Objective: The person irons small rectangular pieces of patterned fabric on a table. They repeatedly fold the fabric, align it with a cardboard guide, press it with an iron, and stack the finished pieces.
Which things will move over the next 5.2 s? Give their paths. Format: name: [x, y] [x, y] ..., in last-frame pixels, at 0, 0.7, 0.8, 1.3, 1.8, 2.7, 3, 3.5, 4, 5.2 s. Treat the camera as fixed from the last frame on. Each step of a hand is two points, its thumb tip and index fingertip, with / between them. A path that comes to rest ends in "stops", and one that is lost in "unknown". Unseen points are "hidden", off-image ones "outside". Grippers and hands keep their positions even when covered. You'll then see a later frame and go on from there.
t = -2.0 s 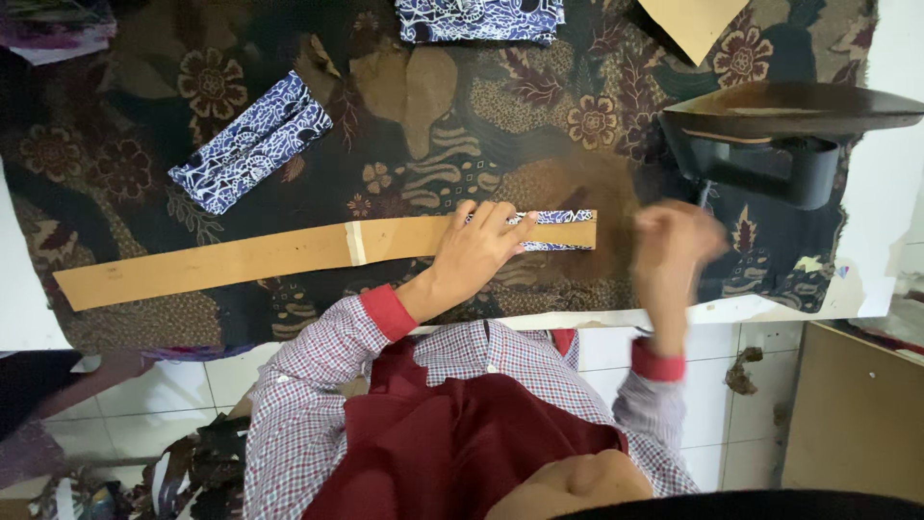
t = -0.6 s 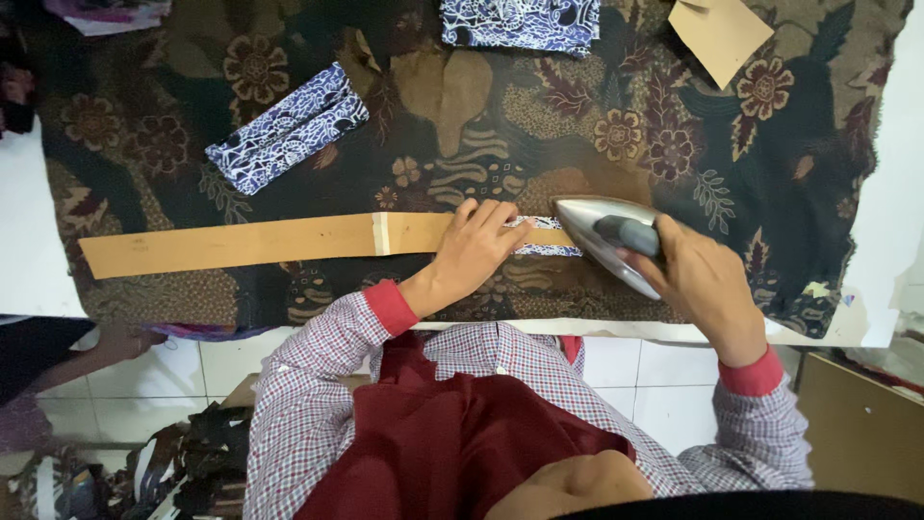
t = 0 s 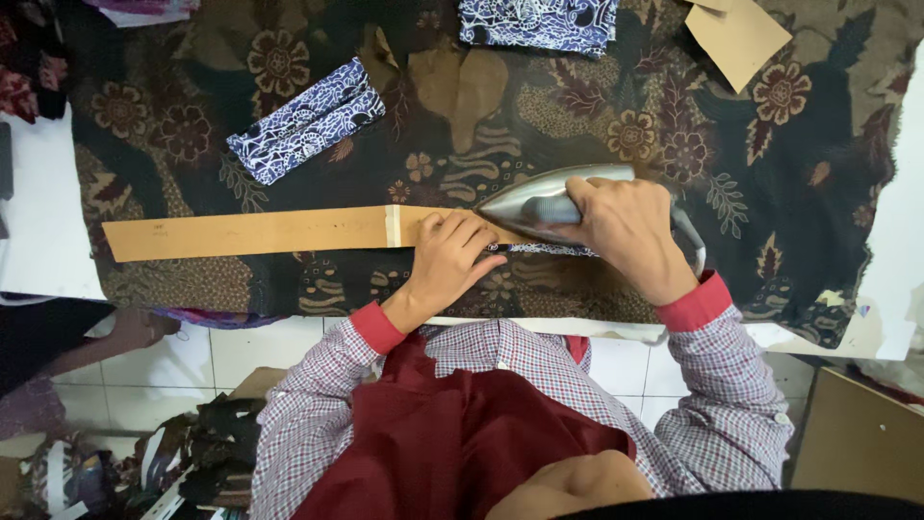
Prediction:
clothes iron: [563, 205] [630, 281] [609, 274] [571, 263] [786, 168] stops
long cardboard guide strip: [368, 227] [367, 226] [367, 227] [369, 225] [367, 229] [348, 218] [364, 184] [357, 177] stops
blue patterned fabric piece: [549, 248] [555, 225] [554, 225] [554, 225] [554, 225] [581, 229] [577, 222] [582, 223] [581, 241] [567, 239]
left hand: [502, 261]/[491, 239] [505, 248]/[495, 240] [504, 246]/[493, 239] [470, 255]/[475, 206] [473, 255]/[483, 211] [421, 243]/[418, 182] [450, 179]/[435, 122] [535, 248]/[539, 243] [544, 254]/[548, 247] [532, 235]/[532, 229]
right hand: [548, 223]/[584, 208] [617, 292]/[647, 286] [595, 287]/[627, 279] [561, 281]/[587, 260] [748, 199]/[757, 195] [608, 267]/[617, 261] [628, 261]/[632, 246] [605, 269]/[602, 247] [597, 268]/[598, 251] [606, 246]/[621, 250]

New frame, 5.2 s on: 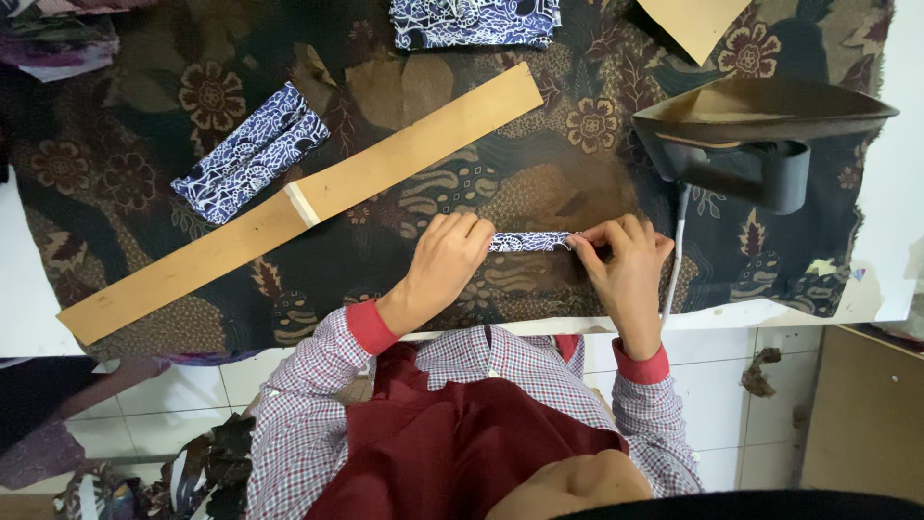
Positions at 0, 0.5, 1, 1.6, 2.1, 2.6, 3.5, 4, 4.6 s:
clothes iron: [751, 133] [751, 133] [751, 133] [729, 165] [627, 248] [625, 250] [625, 250] [543, 242] [576, 231]
blue patterned fabric piece: [523, 241] [528, 238] [522, 235] [524, 238] [516, 245] [492, 249] [494, 250] [448, 244] [464, 249]
left hand: [488, 239]/[487, 234] [506, 255]/[516, 241] [518, 260]/[541, 230] [516, 261]/[540, 233] [491, 259]/[507, 245] [468, 256]/[452, 240] [457, 249]/[442, 246] [440, 241]/[439, 232] [446, 253]/[441, 242]
right hand: [568, 240]/[585, 241] [568, 239]/[587, 240] [576, 237]/[595, 240] [729, 195]/[752, 187] [600, 272]/[636, 260] [597, 274]/[632, 263] [595, 276]/[630, 264] [509, 275]/[541, 261] [540, 264]/[576, 250]

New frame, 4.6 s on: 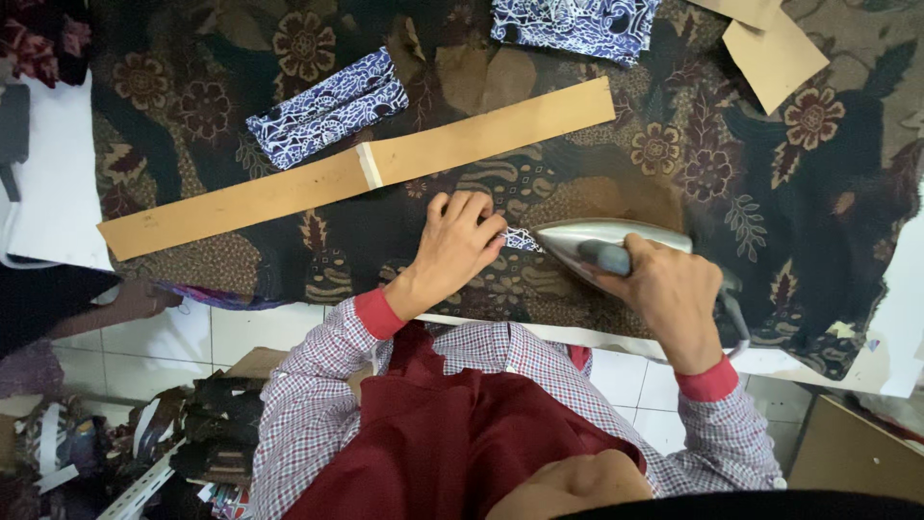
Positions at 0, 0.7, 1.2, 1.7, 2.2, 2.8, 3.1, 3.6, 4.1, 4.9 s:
clothes iron: [618, 253] [822, 198] [807, 191] stops
blue patterned fabric piece: [525, 240] [561, 257] [522, 248] [324, 135] [315, 130] hidden hidden hidden hidden hidden
blue patterned fabric piece: hidden hidden hidden hidden hidden hidden outside outside outside [597, 11]
left hand: [502, 242]/[501, 230] [515, 243]/[514, 235] [475, 248]/[468, 243] [277, 161]/[253, 149] [266, 152]/[229, 138] [537, 86]/[545, 74] [569, 38]/[568, 37] [590, 18]/[578, 2] [594, 15]/outside [588, 52]/[593, 45]
right hand: [591, 270]/[629, 263] [791, 238]/[802, 229] [567, 255]/[567, 235] [388, 105]/[398, 65] [364, 95]/[377, 44] [505, 254]/[518, 233] [584, 275]/[590, 259] [602, 281]/[610, 267] [597, 281]/[604, 267] [630, 265]/[632, 244]

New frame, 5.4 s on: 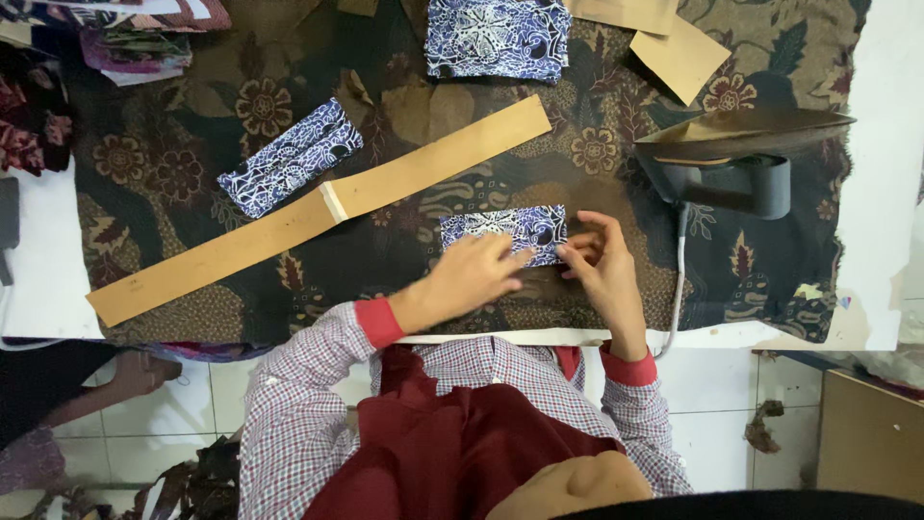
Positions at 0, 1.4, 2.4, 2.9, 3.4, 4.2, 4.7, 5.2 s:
clothes iron: [732, 155] [732, 155] [732, 155] [732, 155] [732, 155] [732, 155] [732, 155] [622, 240]
long cardboard guide strip: [326, 205] [347, 264] [344, 264] [341, 266] stops
blue patterned fabric piece: [504, 235] [520, 236] [518, 238] [517, 237] [521, 242] [527, 253] stops
left hand: [513, 289]/[530, 254] [436, 253]/[431, 237] [484, 282]/[494, 269] [493, 280]/[493, 271] [496, 261]/[503, 242] [507, 275]/[518, 238] [496, 270]/[517, 242] [496, 273]/[517, 241]
right hand: [563, 250]/[580, 218] [580, 257]/[604, 232] [567, 269]/[556, 252] [555, 276]/[559, 261] [561, 267]/[562, 256] [559, 267]/[554, 244] [663, 222]/[716, 216] [628, 240]/[655, 243]

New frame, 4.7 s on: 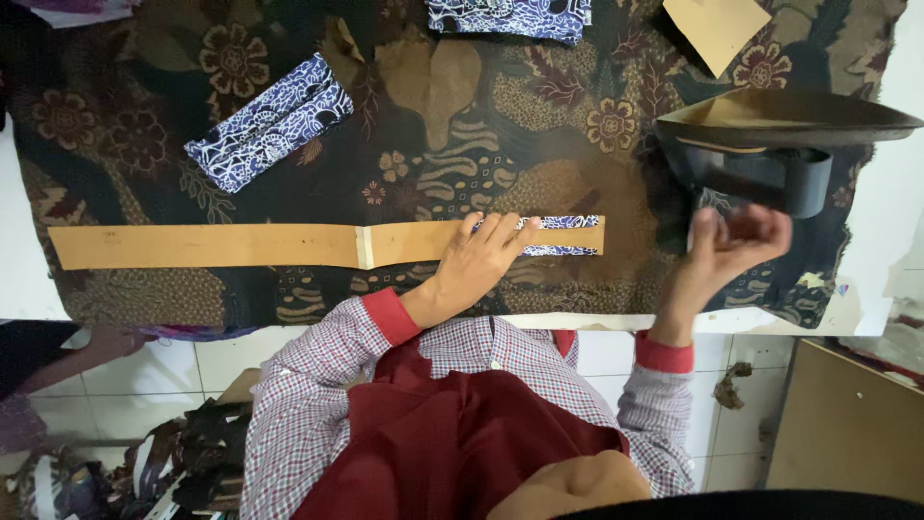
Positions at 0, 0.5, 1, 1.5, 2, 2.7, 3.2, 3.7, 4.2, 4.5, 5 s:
clothes iron: [772, 142] [650, 225] [610, 227] [532, 208] [610, 278] [533, 263] [773, 169] [766, 161] stops
long cardboard guide strip: [335, 246] [336, 247] [334, 249] [339, 246] [337, 249] [342, 248] [336, 248] [333, 253] [326, 224] [324, 210] [324, 210]
blue patterned fabric piece: [543, 227] [543, 226] [527, 230] [520, 254] [525, 228] [529, 228] [529, 228] [528, 230] stops
left hand: [506, 246]/[532, 217] [507, 250]/[532, 218] [497, 255]/[512, 229] [478, 265]/[470, 256] [478, 259]/[470, 250] [441, 253]/[445, 224] [448, 253]/[452, 220] [444, 239]/[449, 225] [370, 192]/[376, 180] [462, 228]/[468, 212] [499, 273]/[504, 261]
right hand: [697, 206]/[755, 202] [659, 227]/[687, 231] [590, 232]/[626, 229] [516, 233]/[547, 215] [602, 297]/[634, 286] [517, 286]/[543, 276] [782, 198]/[780, 185] [582, 257]/[592, 244] [583, 256]/[591, 245] [590, 264]/[583, 252] [571, 264]/[571, 243]

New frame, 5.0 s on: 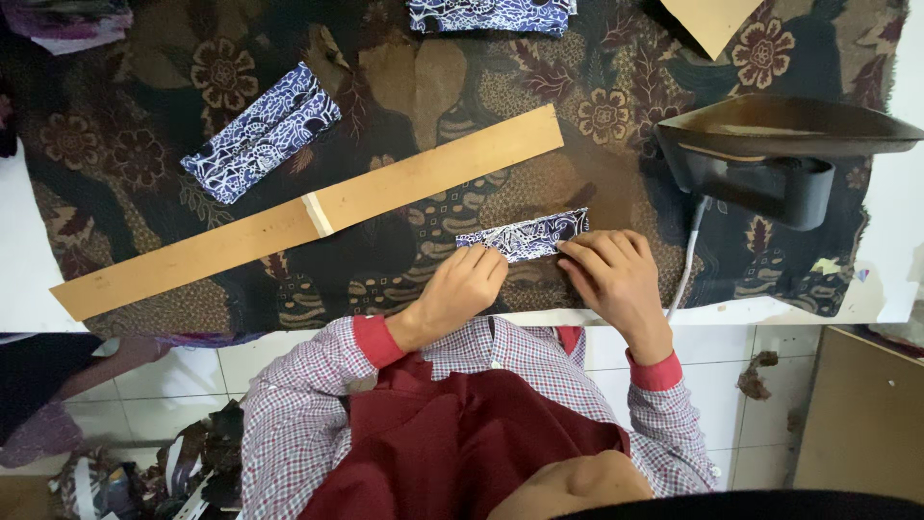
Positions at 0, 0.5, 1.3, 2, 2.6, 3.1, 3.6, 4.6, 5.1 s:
clothes iron: [774, 150] [774, 150] [774, 150] [774, 150] [763, 151] [633, 249] [613, 255] [615, 257] [541, 252]
blue patterned fabric piece: [523, 237] [518, 242] [522, 239] [524, 235] [520, 238] [525, 243] [499, 249] [499, 252] [465, 253]
left hand: [492, 275]/[497, 263] [485, 274]/[489, 255] [482, 247]/[489, 233] [519, 262]/[543, 234] [519, 259]/[543, 234] [512, 263]/[535, 239] [474, 259]/[461, 241] [463, 252]/[448, 252] [455, 248]/[445, 241]
right hand: [565, 264]/[564, 243] [569, 255]/[561, 229] [568, 239]/[583, 240] [577, 239]/[589, 236] [726, 196]/[767, 178] [620, 277]/[652, 260] [609, 282]/[635, 260] [617, 294]/[643, 270] [540, 284]/[564, 263]

